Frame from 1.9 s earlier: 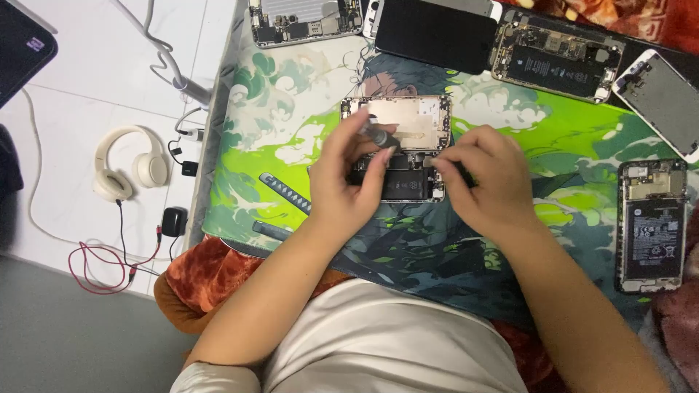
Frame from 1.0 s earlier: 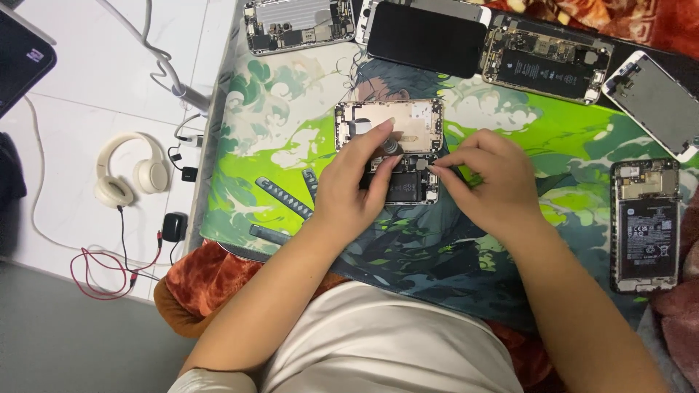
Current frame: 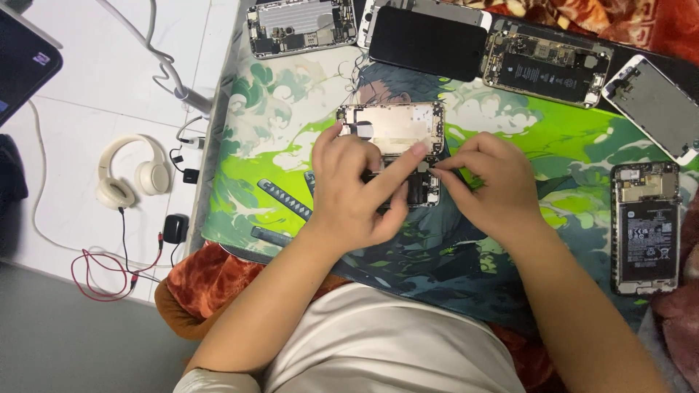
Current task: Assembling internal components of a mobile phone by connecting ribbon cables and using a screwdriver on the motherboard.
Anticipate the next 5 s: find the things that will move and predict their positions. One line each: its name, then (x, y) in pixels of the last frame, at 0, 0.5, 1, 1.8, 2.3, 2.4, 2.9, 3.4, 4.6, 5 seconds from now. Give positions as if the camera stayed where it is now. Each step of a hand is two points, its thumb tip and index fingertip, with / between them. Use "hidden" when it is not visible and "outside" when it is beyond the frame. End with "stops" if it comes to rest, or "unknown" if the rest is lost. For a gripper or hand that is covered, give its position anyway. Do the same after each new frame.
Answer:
gray precision screwdriver: (390, 151) (382, 148) (373, 155) (389, 160) (389, 160) (389, 159) (383, 166) (380, 158) (408, 166) (397, 160)
left hand: (399, 181)/(422, 149) (386, 158)/(366, 120) (384, 168)/(368, 132) (393, 173)/(386, 143) (393, 173)/(388, 145) (393, 172)/(384, 143) (391, 179)/(355, 145) (385, 170)/(348, 136) (412, 176)/(410, 146) (401, 169)/(396, 145)
right hand: (441, 168)/(437, 166) (425, 166)/(422, 160) (443, 161)/(445, 161) (475, 151)/(476, 173) (460, 158)/(467, 176) (465, 153)/(477, 175) (430, 175)/(425, 176) (425, 183)/(425, 175) (446, 167)/(448, 167) (446, 167)/(448, 168)

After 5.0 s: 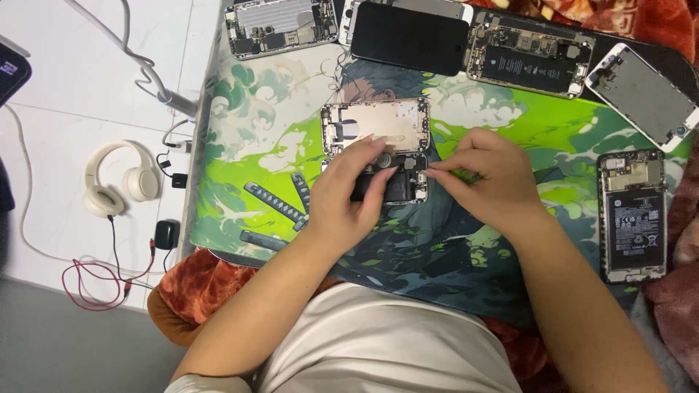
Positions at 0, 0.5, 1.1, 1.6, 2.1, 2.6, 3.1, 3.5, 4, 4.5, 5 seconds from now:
gray precision screwdriver: (383, 160) (390, 161) (398, 161) hidden hidden hidden (385, 160) (367, 154) (375, 171) (375, 173) (381, 183)
left hand: (388, 169)/(382, 145) (403, 181)/(419, 158) (397, 168)/(403, 138) (397, 190)/(432, 165) (384, 197)/(420, 164) (395, 175)/(411, 154) (392, 172)/(376, 136) (377, 168)/(356, 128) (384, 180)/(354, 179) (382, 178)/(349, 185) (381, 191)/(357, 203)
right hand: (434, 165)/(436, 166) (434, 163)/(438, 169) (433, 163)/(438, 167) (434, 164)/(437, 169) (430, 170)/(433, 171) (427, 173)/(430, 169) (415, 170)/(415, 166) (429, 160)/(429, 163) (433, 163)/(437, 171) (432, 161)/(439, 173) (433, 160)/(434, 168)

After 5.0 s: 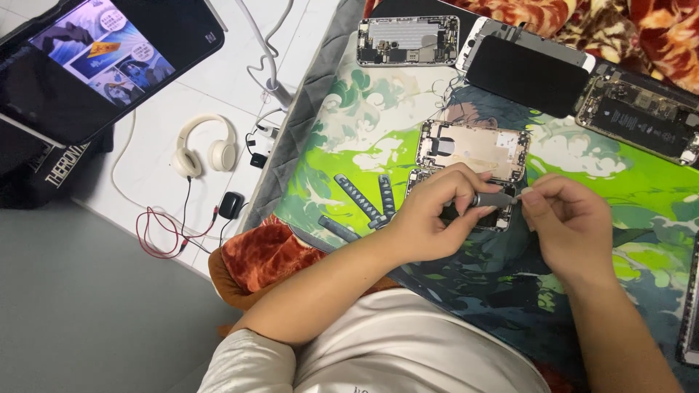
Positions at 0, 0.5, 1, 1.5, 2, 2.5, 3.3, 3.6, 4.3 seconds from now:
gray precision screwdriver: (487, 200) (489, 201) (485, 196) (480, 198) (479, 200) (476, 197) (447, 165) (458, 179) (515, 188)
left hand: (484, 207)/(459, 212) (489, 209)/(461, 219) (490, 203)/(447, 214) (487, 203)/(444, 213) (483, 205)/(443, 214) (479, 202)/(458, 196) (456, 171)/(427, 128) (466, 191)/(444, 150) (498, 210)/(516, 191)
right hand: (524, 192)/(524, 200) (527, 191)/(529, 203) (523, 193)/(525, 209) (521, 199)/(524, 220) (524, 206)/(522, 217) (525, 202)/(528, 201) (526, 194)/(529, 191) (522, 196)/(522, 191) (539, 190)/(539, 190)

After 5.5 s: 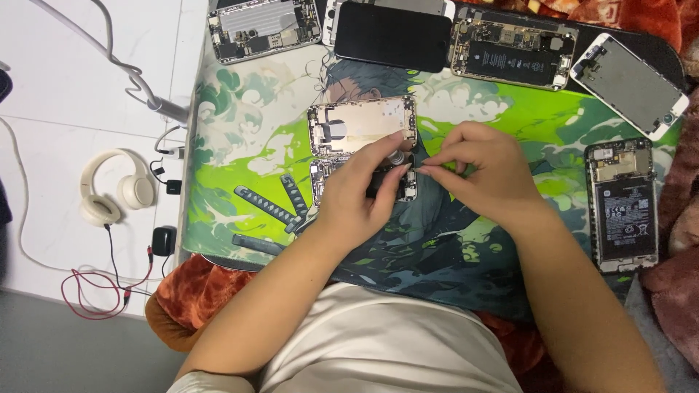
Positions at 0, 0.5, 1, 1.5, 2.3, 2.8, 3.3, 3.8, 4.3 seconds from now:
gray precision screwdriver: (396, 157) (394, 157) (392, 158) (390, 158) (393, 159) (388, 157) (372, 152) stops
left hand: (402, 168)/(402, 135) (412, 186)/(437, 163) (406, 185)/(431, 158) (394, 170)/(390, 131) (399, 169)/(396, 135) (396, 174)/(385, 136) (386, 165)/(359, 137) (384, 164)/(355, 141) (382, 164)/(354, 141)
right hand: (429, 164)/(429, 163) (431, 162)/(434, 163) (430, 168)/(432, 171) (424, 169)/(421, 168) (426, 161)/(423, 162) (419, 174)/(424, 172) (427, 159)/(432, 161) stops

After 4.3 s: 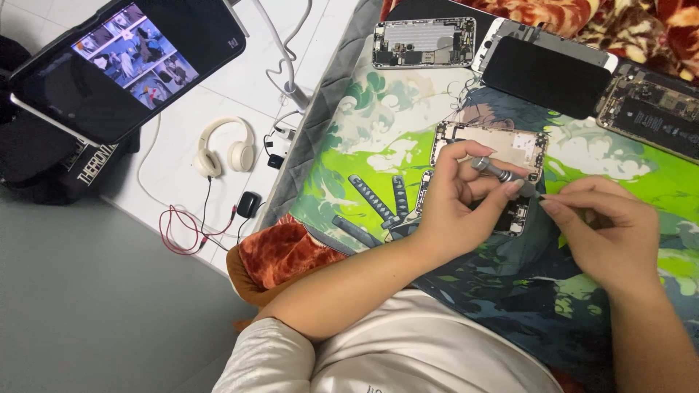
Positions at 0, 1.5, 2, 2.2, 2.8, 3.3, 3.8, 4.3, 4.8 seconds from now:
gray precision screwdriver: (505, 176) (523, 191) (530, 192) (533, 195) (542, 205) (523, 183) (515, 173) (484, 158) (511, 176)
left hand: (511, 189)/(489, 161) (528, 205)/(527, 173) (532, 204)/(541, 177) (528, 223)/(569, 204) (515, 226)/(566, 213) (520, 197)/(528, 166) (519, 191)/(508, 149) (491, 172)/(468, 134) (509, 191)/(508, 153)
right hand: (546, 201)/(550, 201) (550, 191)/(554, 194) (544, 196)/(546, 197) (557, 209)/(552, 209) (558, 207)/(545, 205) (542, 201)/(550, 200) (530, 204)/(539, 200) (559, 189)/(560, 191) (556, 188)/(561, 187)

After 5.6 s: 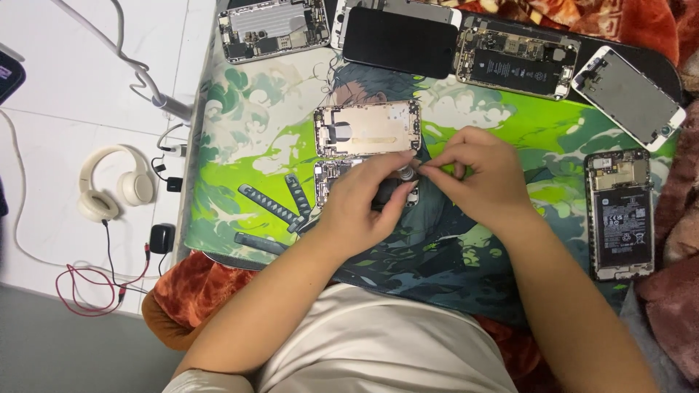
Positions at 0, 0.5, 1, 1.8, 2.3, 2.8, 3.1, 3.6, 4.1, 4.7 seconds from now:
gray precision screwdriver: (406, 172) (413, 183) (419, 192) (371, 149) (375, 154) (404, 172) (405, 174) (413, 182) (421, 191) (390, 167)
left hand: (411, 184)/(412, 154) (411, 201)/(428, 179) (403, 217)/(443, 195) (375, 161)/(345, 126) (383, 169)/(362, 132) (406, 184)/(408, 154) (408, 183)/(411, 155) (413, 191)/(424, 173) (405, 211)/(451, 197) (399, 178)/(380, 144)

